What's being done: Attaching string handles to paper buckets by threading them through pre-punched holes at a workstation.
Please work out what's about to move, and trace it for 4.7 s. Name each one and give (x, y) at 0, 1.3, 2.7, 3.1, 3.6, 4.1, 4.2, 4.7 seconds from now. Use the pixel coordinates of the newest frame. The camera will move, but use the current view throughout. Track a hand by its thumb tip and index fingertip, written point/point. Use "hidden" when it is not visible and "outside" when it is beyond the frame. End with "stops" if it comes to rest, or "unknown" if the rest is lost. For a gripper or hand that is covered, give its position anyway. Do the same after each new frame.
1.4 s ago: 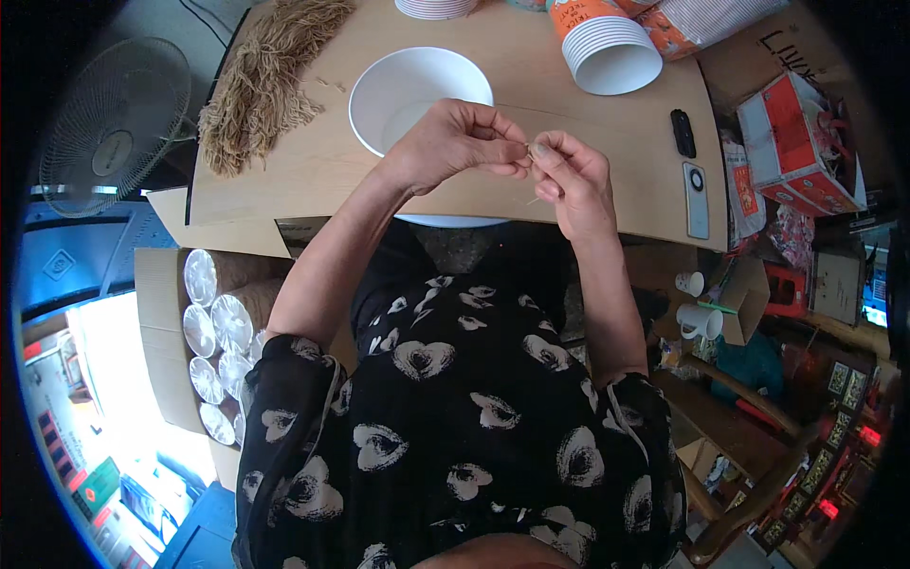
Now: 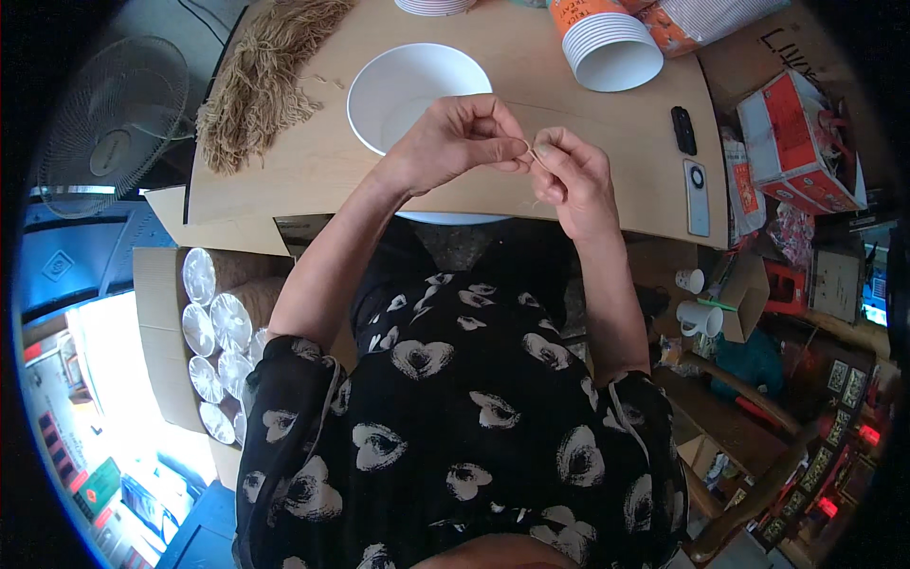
orange paper bucket with white inside: (414, 97) (414, 97) (414, 97) (414, 97) (414, 97) (414, 97) (414, 97) (388, 84)
tan twine string: (535, 155) (533, 149) (596, 176) (598, 108) (480, 130) (450, 145) (451, 150) (355, 25)
left hand: (518, 150)/(519, 146) (506, 153)/(527, 122) (481, 174)/(474, 154) (478, 141)/(475, 110) (489, 231)/(487, 232) (441, 234)/(439, 227) (421, 227)/(425, 221) (340, 105)/(340, 96)
right hand: (540, 147)/(534, 153) (549, 136)/(539, 141) (705, 215)/(694, 209) (644, 154)/(636, 139) (550, 163)/(542, 147) (461, 225)/(466, 222) (463, 230)/(468, 231) (401, 27)/(400, 10)

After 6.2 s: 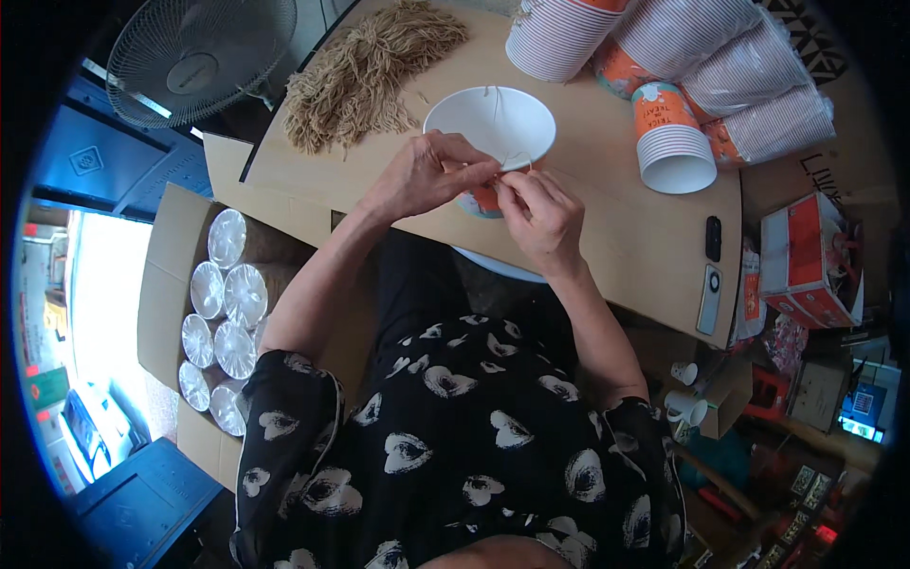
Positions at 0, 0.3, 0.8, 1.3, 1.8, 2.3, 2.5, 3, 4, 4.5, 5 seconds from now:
orange paper bucket with white inside: (489, 144) (504, 148) (526, 160) (514, 171) (550, 169) stops
tan twine string: (508, 156) (522, 170) (539, 122) (539, 179) (550, 188) (551, 185) (547, 182) (540, 170) (535, 170) (532, 168) (554, 185)
left hand: (489, 171)/(491, 169) (491, 198)/(495, 190) (507, 176)/(506, 177) (523, 184)/(534, 194) (541, 202)/(547, 211) (537, 206)/(541, 208) (526, 193)/(530, 192) (521, 185)/(527, 178) (518, 185)/(526, 174) (520, 180)/(516, 176) (522, 189)/(525, 185)
right hand: (507, 184)/(512, 183) (533, 217)/(532, 202) (529, 189)/(505, 160) (577, 172)/(567, 155) (566, 209)/(569, 197) (569, 189)/(569, 188) (566, 183)/(563, 183) (553, 161)/(546, 164) (535, 177)/(529, 178) (544, 170)/(537, 171) (539, 204)/(542, 195)

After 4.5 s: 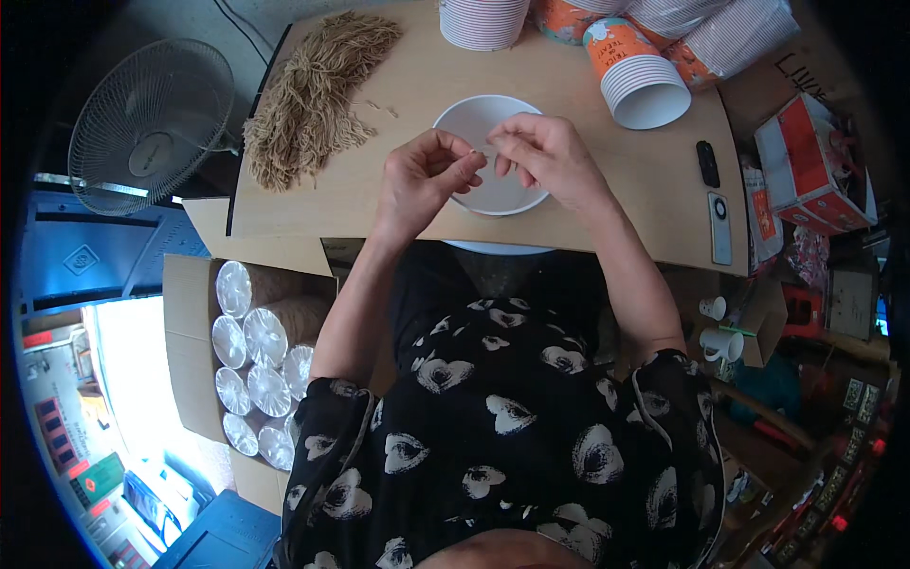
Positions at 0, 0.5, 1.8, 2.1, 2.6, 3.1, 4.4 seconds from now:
orange paper bucket with white inside: (493, 152) (493, 152) (493, 152) (493, 152) (493, 152) (493, 152) (516, 163)
tan twine string: (488, 144) (513, 155) (505, 174) (502, 176) (505, 179) (501, 168) (597, 160)
left hand: (478, 159)/(474, 157) (482, 168)/(485, 164) (494, 176)/(497, 172) (493, 180)/(493, 174) (491, 180)/(490, 173) (491, 180)/(495, 161) (468, 210)/(472, 203)
right hand: (500, 142)/(494, 145) (504, 178)/(504, 169) (509, 164)/(500, 161) (509, 174)/(500, 173) (517, 165)/(506, 166) (511, 163)/(504, 170) (611, 169)/(606, 170)

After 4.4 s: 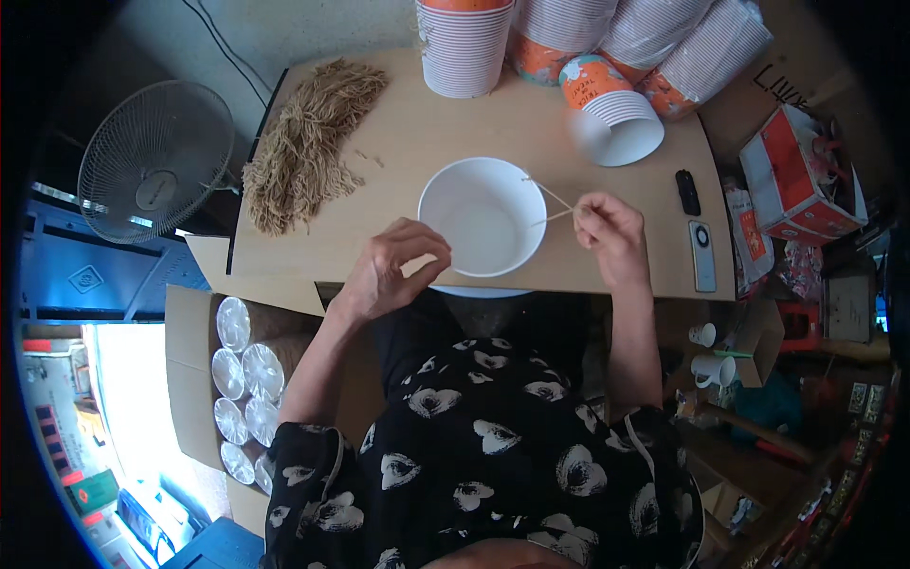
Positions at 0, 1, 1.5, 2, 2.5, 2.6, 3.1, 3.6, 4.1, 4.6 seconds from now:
orange paper bucket with white inside: (482, 216) outside outside outside outside stops
orange paper bucket with white inside: (627, 141) (627, 141) (627, 141) (627, 141) (627, 141) (618, 145) (617, 147) (639, 163) (523, 166) (499, 162)
left hand: (442, 260)/(445, 254) outside outside outside (625, 121)/(638, 110) (628, 124)/(639, 114) (619, 125)/(632, 115) (613, 125)/(623, 110) (368, 149)/(369, 143) (365, 159)/(363, 159)
right hand: (578, 214)/(574, 215) (627, 248)/(619, 247) (614, 257)/(607, 259) (600, 250)/(595, 255) (644, 120)/(628, 117) (638, 114)/(622, 115) (626, 118)/(621, 121) (650, 180)/(647, 177) (518, 205)/(521, 195) (491, 213)/(488, 198)

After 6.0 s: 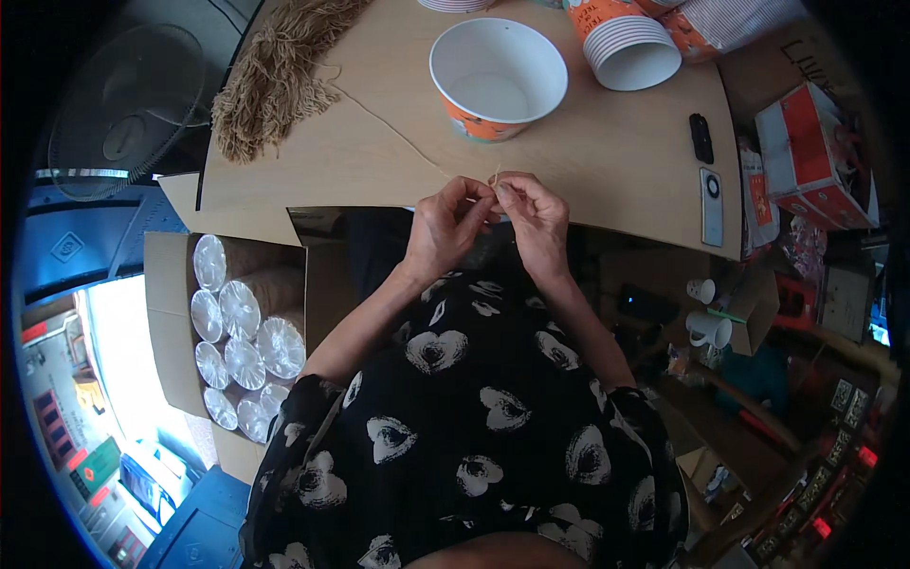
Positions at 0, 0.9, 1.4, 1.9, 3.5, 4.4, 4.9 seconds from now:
orange paper bucket with white inside: (498, 81) (498, 81) (489, 94) (491, 94) (492, 97) (498, 107) (498, 104)
tan twine string: (412, 147) (562, 243) (517, 135) (511, 132) (517, 146) (528, 175) (523, 151)
left hand: (491, 198)/(487, 196) (482, 134)/(489, 113) (487, 116)/(488, 107) (491, 123)/(491, 114) (501, 144)/(520, 119) (511, 169)/(514, 157) (513, 147)/(510, 140)
right hand: (503, 187)/(498, 182) (610, 224)/(606, 218) (521, 153)/(523, 156) (515, 146)/(516, 150) (518, 155)/(515, 153) (536, 177)/(541, 140) (537, 175)/(530, 149)

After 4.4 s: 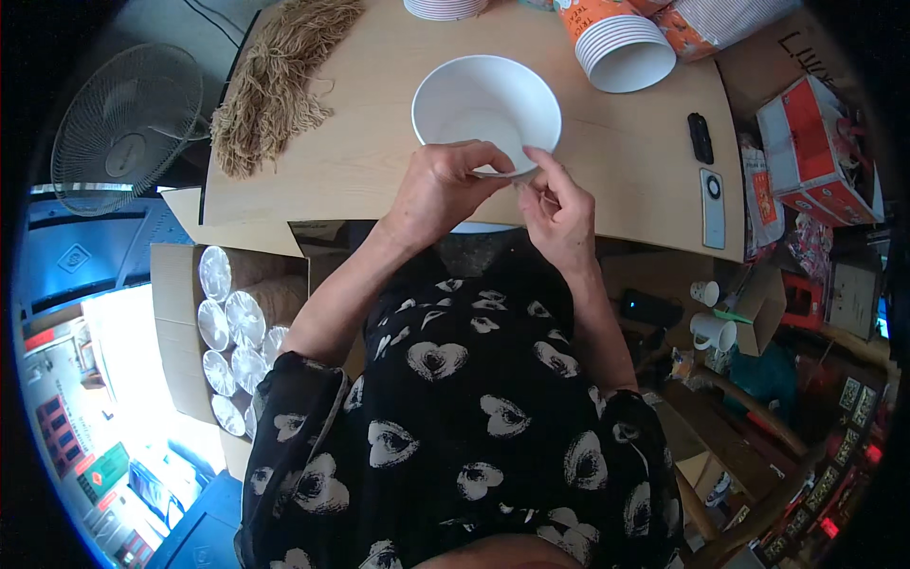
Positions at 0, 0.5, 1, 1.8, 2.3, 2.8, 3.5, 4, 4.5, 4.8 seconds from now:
orange paper bucket with white inside: (486, 117) (486, 113) (486, 114) (485, 110) (480, 108) (470, 111) (455, 85) stops
tan twine string: (518, 185) (511, 161) (525, 173) (527, 165) (530, 159) (519, 155) (559, 148) (566, 135) (585, 144) (564, 154)
left hand: (500, 179)/(503, 167) (500, 157)/(497, 150) (506, 162)/(505, 135) (493, 141)/(499, 126) (507, 150)/(513, 148) (497, 123)/(494, 119) (506, 138)/(527, 111) (531, 150)/(536, 151) (559, 143)/(554, 147) (543, 133)/(539, 139)
right hand: (526, 186)/(530, 149) (526, 185)/(519, 158) (528, 183)/(520, 159) (536, 156)/(526, 138) (531, 150)/(522, 131) (529, 135)/(518, 127) (566, 121)/(563, 109) (584, 127)/(579, 123) (589, 134)/(583, 137) (574, 141)/(568, 155)

